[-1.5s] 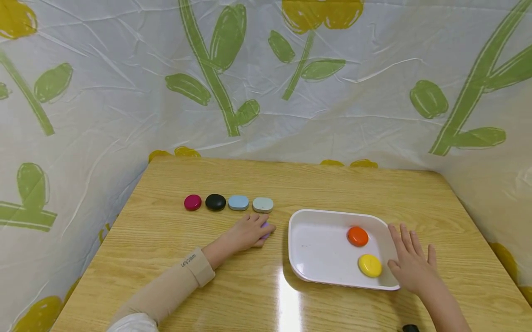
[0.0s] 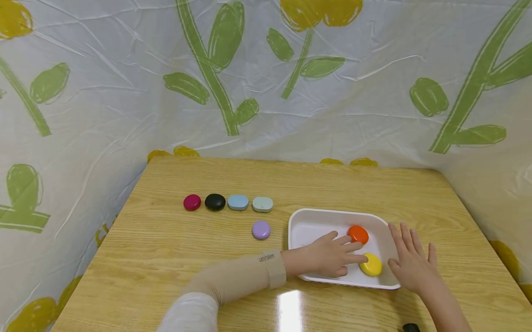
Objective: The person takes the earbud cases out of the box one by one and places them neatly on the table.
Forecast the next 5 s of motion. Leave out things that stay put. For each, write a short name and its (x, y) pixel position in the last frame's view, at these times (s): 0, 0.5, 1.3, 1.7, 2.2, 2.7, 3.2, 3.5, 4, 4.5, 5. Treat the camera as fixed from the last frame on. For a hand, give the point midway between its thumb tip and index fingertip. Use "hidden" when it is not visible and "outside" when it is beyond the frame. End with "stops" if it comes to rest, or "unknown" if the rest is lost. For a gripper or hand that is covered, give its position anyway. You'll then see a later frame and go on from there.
yellow earbud case: (371, 265) (371, 265) (368, 267) (359, 267) (337, 239) (287, 218) (245, 218) (238, 221) stops
left hand: (366, 265) (374, 270) (375, 274) (372, 273) (351, 242) (302, 222) (263, 221) (253, 223) (252, 226) (252, 223) (280, 217)

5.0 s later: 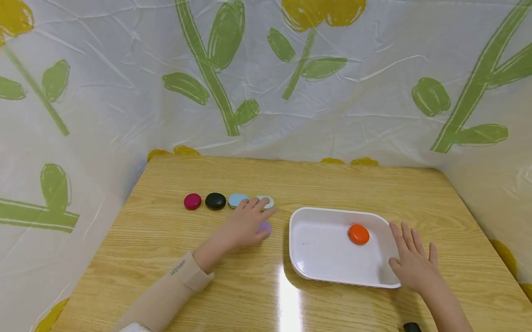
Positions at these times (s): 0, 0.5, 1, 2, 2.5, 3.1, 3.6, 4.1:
orange earbud case: (358, 233) (358, 233) (358, 233) (363, 234) (362, 235) (352, 218) (342, 202) (280, 209)
left hand: (282, 219) (351, 227) (381, 234) (377, 246) (375, 247) (385, 239) (354, 213) (295, 213)

